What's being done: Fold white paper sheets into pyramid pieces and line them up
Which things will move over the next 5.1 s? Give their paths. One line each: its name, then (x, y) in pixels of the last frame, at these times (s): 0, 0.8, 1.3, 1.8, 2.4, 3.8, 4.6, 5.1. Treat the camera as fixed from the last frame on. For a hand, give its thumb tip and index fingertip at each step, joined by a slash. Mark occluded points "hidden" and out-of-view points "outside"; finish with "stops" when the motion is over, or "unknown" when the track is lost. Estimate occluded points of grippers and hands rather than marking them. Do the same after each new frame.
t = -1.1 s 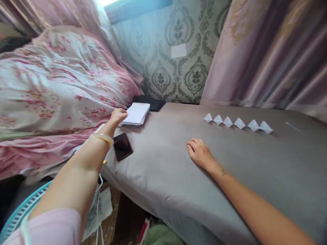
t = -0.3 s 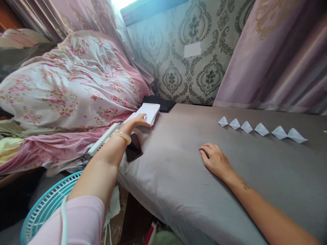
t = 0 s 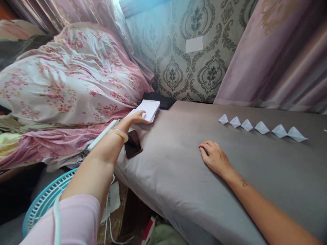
white paper sheet: (147, 111) (147, 110) (147, 110) (148, 110) hidden (190, 129) (202, 138) (206, 125)
left hand: (150, 123)/(146, 113) (147, 118)/(146, 118) stops
right hand: (201, 148)/(198, 148) (202, 148)/(198, 148) (201, 149)/(198, 149) (202, 149)/(199, 150) (203, 150)/(200, 151) (217, 150)/(215, 150) (221, 157)/(210, 145) (244, 139)/(258, 127)

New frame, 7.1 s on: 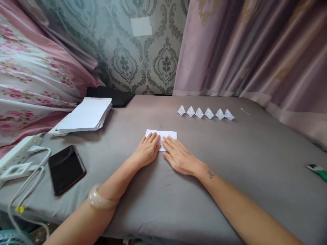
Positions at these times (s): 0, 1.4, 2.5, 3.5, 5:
white paper sheet: (161, 140) (162, 131) (173, 139) (171, 139) (170, 135)
left hand: (159, 145)/(159, 136) (155, 127)/(158, 128) (161, 144)/(161, 146) (161, 143)/(159, 146) (159, 135)/(158, 145)
right hand: (164, 153)/(162, 141) (182, 128)/(181, 125) (185, 129)/(180, 143) (178, 142)/(183, 148) (177, 137)/(182, 144)

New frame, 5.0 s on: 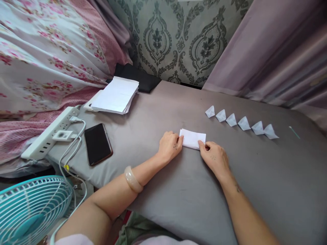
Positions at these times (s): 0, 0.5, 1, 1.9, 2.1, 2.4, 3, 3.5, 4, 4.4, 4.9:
left hand: (182, 137)/(178, 145) (181, 138)/(177, 143) (182, 137)/(177, 143) (181, 137)/(177, 137) (182, 137)/(183, 136) (181, 137)/(183, 137) (181, 137)/(183, 137) (181, 142)/(184, 139) (179, 143)/(184, 138) (179, 144)/(181, 134) (182, 147)/(180, 142)
right hand: (200, 142)/(204, 152) (198, 142)/(201, 150) (198, 141)/(201, 150) (199, 141)/(202, 141) (199, 143)/(193, 142) (193, 151)/(189, 145) (182, 153)/(184, 142) (184, 155)/(186, 143) (192, 156)/(195, 146) (205, 156)/(201, 152) (193, 146)/(202, 130)

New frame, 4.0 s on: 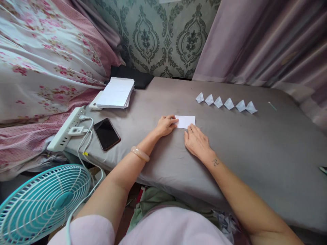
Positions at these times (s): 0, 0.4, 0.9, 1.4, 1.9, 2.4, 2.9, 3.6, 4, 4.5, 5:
white paper sheet: (185, 122) (185, 122) (186, 122) (185, 121) (182, 115) (184, 118) stops
right hand: (186, 133)/(189, 126) (197, 131)/(195, 130) (188, 126)/(193, 112) (187, 127)/(193, 112) (192, 122)/(186, 120) (190, 129)/(187, 127) (191, 127)/(190, 129) (192, 125)/(193, 128) stops

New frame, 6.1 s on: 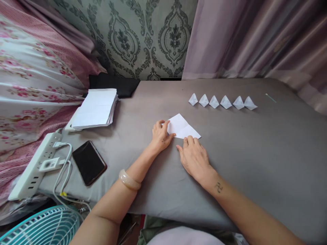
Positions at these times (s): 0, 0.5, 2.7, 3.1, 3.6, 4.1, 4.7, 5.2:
left hand: (174, 134)/(170, 122) (162, 127)/(161, 126) unknown
right hand: (178, 146)/(182, 142) (181, 140)/(186, 138) (190, 148)/(178, 146) (192, 148)/(177, 143) (192, 149)/(177, 147) (191, 150)/(176, 145) (190, 150)/(176, 145) (189, 148)/(176, 147)

